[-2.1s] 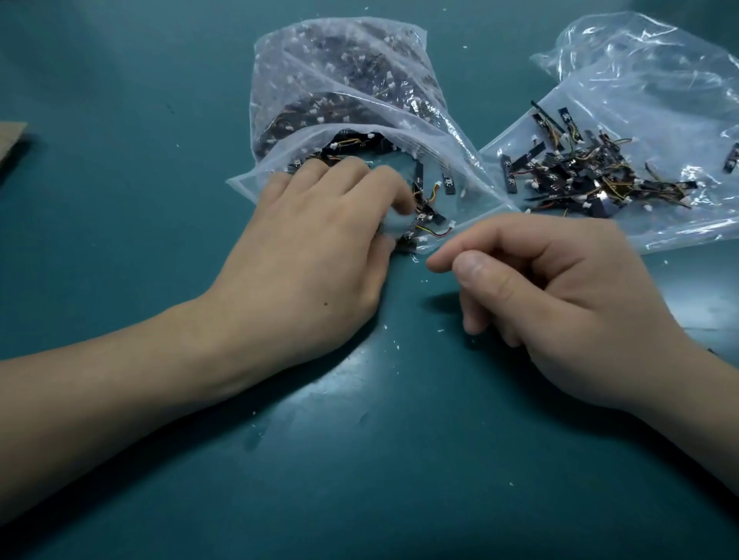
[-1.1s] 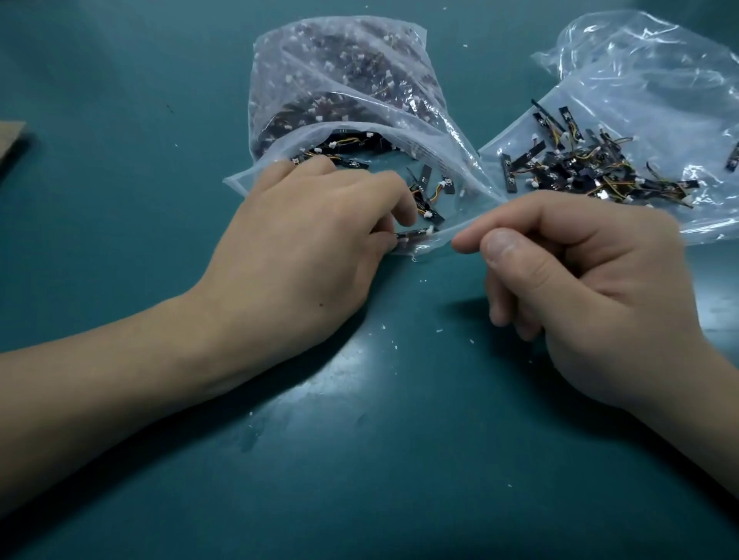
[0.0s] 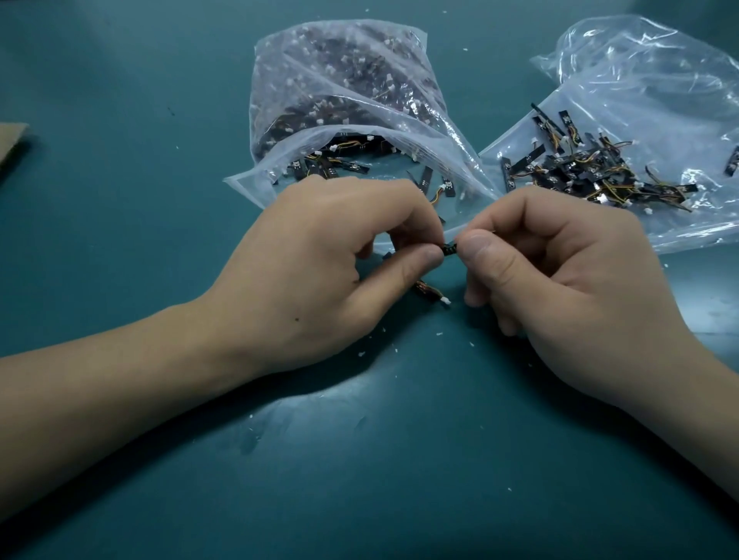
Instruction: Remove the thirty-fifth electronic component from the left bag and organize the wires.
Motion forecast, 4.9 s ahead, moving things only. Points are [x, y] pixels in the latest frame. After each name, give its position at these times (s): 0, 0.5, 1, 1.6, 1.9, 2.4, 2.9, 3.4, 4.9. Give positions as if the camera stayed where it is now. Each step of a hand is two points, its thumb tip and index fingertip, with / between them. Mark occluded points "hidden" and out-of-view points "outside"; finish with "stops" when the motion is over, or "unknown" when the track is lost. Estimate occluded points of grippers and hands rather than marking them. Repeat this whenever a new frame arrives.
black strip component with orange wires: [449, 247] [455, 219] [426, 233] hidden hidden hidden hidden hidden hidden
black strip component with orange wires: [418, 284] [418, 284] [414, 280] [409, 275] [406, 273] [416, 245] [427, 250] [441, 250] [445, 277]
left hand: [431, 243]/[426, 239] [409, 204]/[424, 200] [387, 211]/[395, 219] [427, 249]/[426, 257] [407, 284]/[415, 265] [417, 231]/[427, 203] [415, 244]/[402, 224] [429, 260]/[424, 240] [424, 264]/[418, 288]
right hand: [466, 235]/[469, 255] [457, 259]/[465, 229] [428, 288]/[429, 238] [458, 242]/[465, 254] [445, 280]/[448, 276] [441, 283]/[454, 287] [470, 259]/[443, 270] [454, 263]/[455, 299] [454, 282]/[467, 319]

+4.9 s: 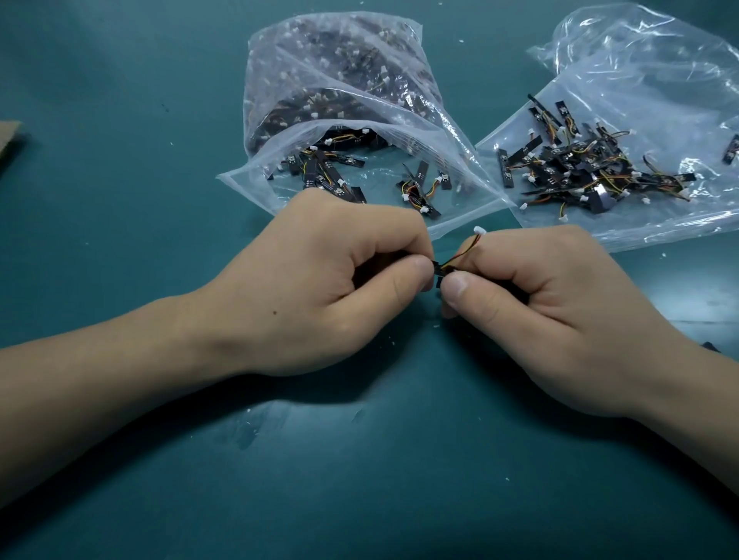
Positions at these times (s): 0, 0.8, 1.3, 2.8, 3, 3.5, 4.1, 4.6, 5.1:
black strip component with orange wires: [440, 269] [442, 273] [440, 281] [436, 282] [436, 281] [436, 284] [431, 280] [430, 274] hidden
left hand: [419, 257]/[413, 281] [423, 266]/[423, 283] [408, 283]/[415, 312] [415, 283]/[400, 322] [414, 283]/[407, 317] [420, 282]/[382, 313] [413, 283]/[385, 317] [398, 271]/[404, 298] [431, 306]/[435, 318]
right hand: [450, 274]/[463, 312] [455, 285]/[466, 321] [453, 288]/[462, 320] [450, 290]/[466, 318] [447, 289]/[471, 320] [451, 290]/[469, 319] [448, 285]/[464, 321] [446, 280]/[473, 328] [447, 255]/[467, 312]

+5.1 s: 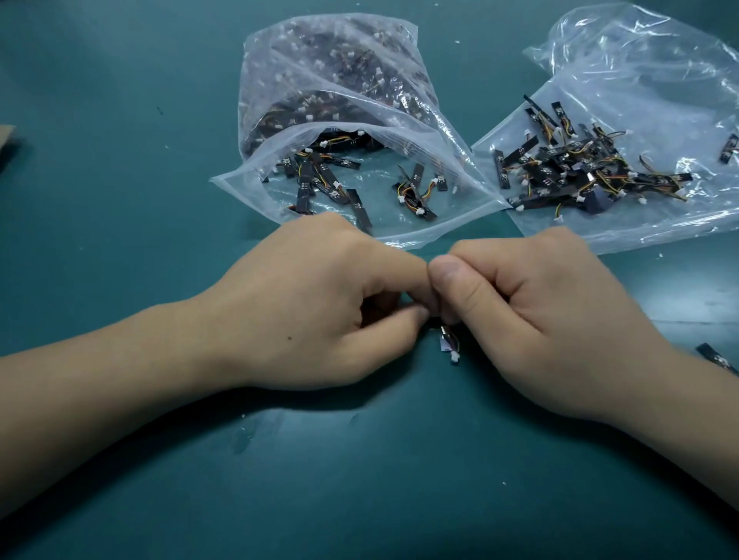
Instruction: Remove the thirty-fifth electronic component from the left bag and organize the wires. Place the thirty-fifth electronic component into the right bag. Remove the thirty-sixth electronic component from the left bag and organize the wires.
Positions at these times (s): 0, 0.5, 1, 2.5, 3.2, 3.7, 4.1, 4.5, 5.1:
black strip component with orange wires: [446, 334] [451, 312] [429, 262] [423, 242] [441, 246] [448, 249] [438, 260] [429, 274] [429, 284]
left hand: [426, 309]/[430, 320] [451, 326]/[447, 328] [416, 241]/[422, 240] [400, 197]/[404, 258] [422, 247]/[409, 271] [409, 250]/[406, 272] [401, 264]/[396, 277] [388, 271]/[375, 279] [391, 282]/[377, 287]
right hand: [442, 257]/[463, 314] [466, 228]/[482, 296] [445, 256]/[437, 283] [444, 251]/[440, 279] [454, 254]/[444, 282] [448, 267]/[439, 288] [450, 271]/[442, 311] [433, 287]/[447, 326] [444, 295]/[468, 325]

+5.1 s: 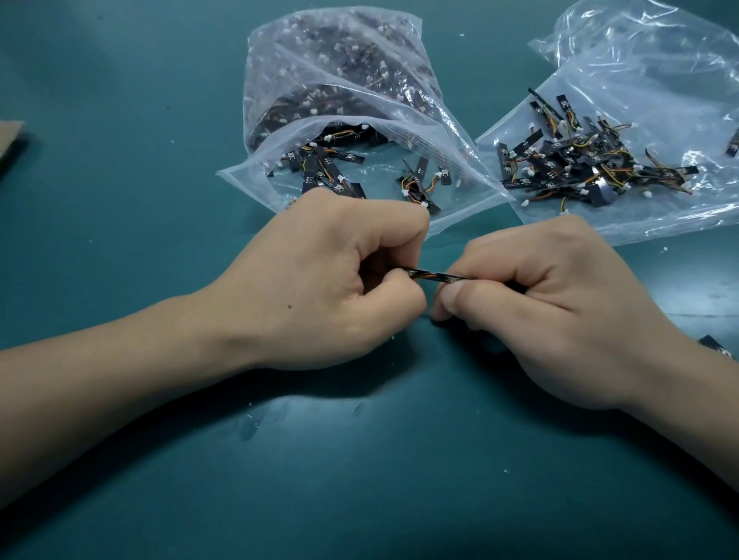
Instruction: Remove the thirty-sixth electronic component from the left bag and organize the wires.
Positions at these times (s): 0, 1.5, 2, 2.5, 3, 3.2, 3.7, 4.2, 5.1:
black strip component with orange wires: [433, 276] [440, 278] [439, 288] [431, 287] [436, 278] [439, 273] [442, 263] [442, 276] hidden
left hand: [395, 274]/[382, 279] [417, 281]/[402, 291] [420, 298]/[403, 305] [402, 295]/[375, 294] [403, 282]/[387, 287] [413, 266]/[394, 280] [418, 255]/[400, 272] [414, 238]/[405, 263] [388, 236]/[398, 227]
right hand: [448, 287]/[471, 318] [457, 284]/[469, 314] [457, 295]/[471, 321] [443, 288]/[470, 319] [453, 278]/[465, 320] [457, 272]/[469, 317] [461, 261]/[466, 319] [463, 285]/[484, 341] [427, 284]/[461, 314]

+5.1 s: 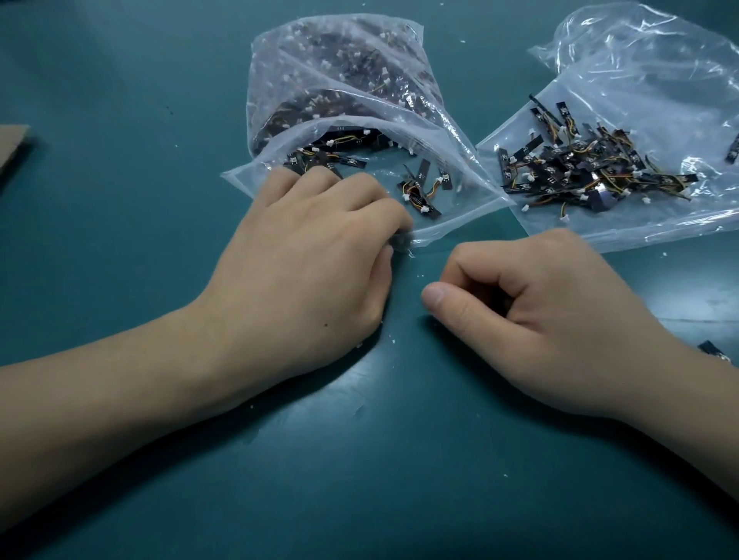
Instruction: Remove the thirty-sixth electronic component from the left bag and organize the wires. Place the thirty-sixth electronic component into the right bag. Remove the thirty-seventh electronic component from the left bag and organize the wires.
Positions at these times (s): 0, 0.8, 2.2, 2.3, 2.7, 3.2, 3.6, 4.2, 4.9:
black strip component with orange wires: [401, 240] [425, 208] [432, 229] [429, 227] [440, 234] [437, 257] [434, 269] [433, 271] [611, 53]
left hand: [389, 241]/[400, 231] [403, 185]/[419, 167] [410, 233]/[412, 259] [407, 229]/[412, 256] [424, 235]/[419, 255] [424, 266]/[409, 286] [424, 270]/[404, 296] [423, 274]/[413, 300] [375, 216]/[403, 183]
right hand: [428, 288]/[461, 318] [429, 216]/[432, 239] [448, 222]/[444, 255] [444, 227]/[442, 256] [450, 247]/[445, 267] [453, 272]/[460, 287] [451, 278]/[459, 290] [451, 276]/[464, 288] [511, 165]/[486, 197]

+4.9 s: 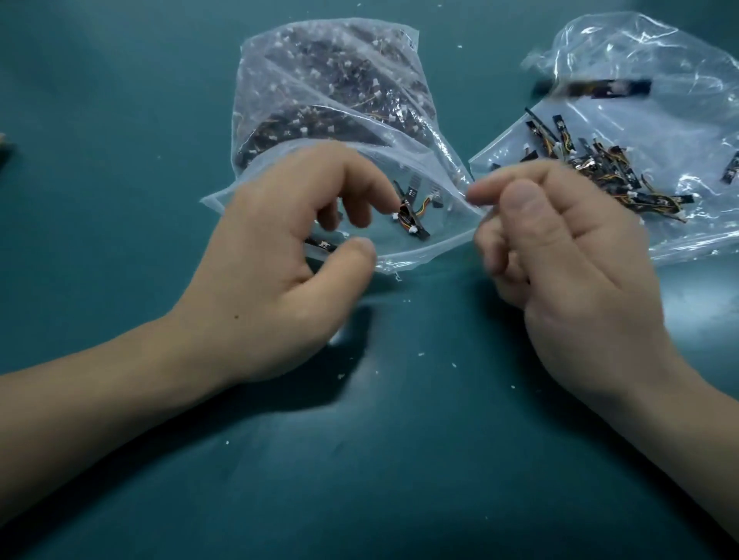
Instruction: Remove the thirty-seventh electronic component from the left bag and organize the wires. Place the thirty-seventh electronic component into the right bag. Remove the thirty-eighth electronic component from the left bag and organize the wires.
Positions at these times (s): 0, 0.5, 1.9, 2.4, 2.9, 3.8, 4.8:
black strip component with orange wires: hidden hidden [408, 231] [407, 231] [409, 233] [434, 231] [415, 249]
left hand: [358, 243]/[388, 210] [399, 288]/[420, 256] [376, 214]/[381, 211] [375, 224]/[386, 164] [410, 270]/[421, 183] [397, 227]/[378, 188] [400, 242]/[398, 246]
right hand: [499, 197]/[472, 227] [409, 299]/[406, 286] [417, 278]/[411, 211] [439, 243]/[427, 268] [444, 241]/[429, 261] [464, 242]/[470, 290] [449, 252]/[439, 287]

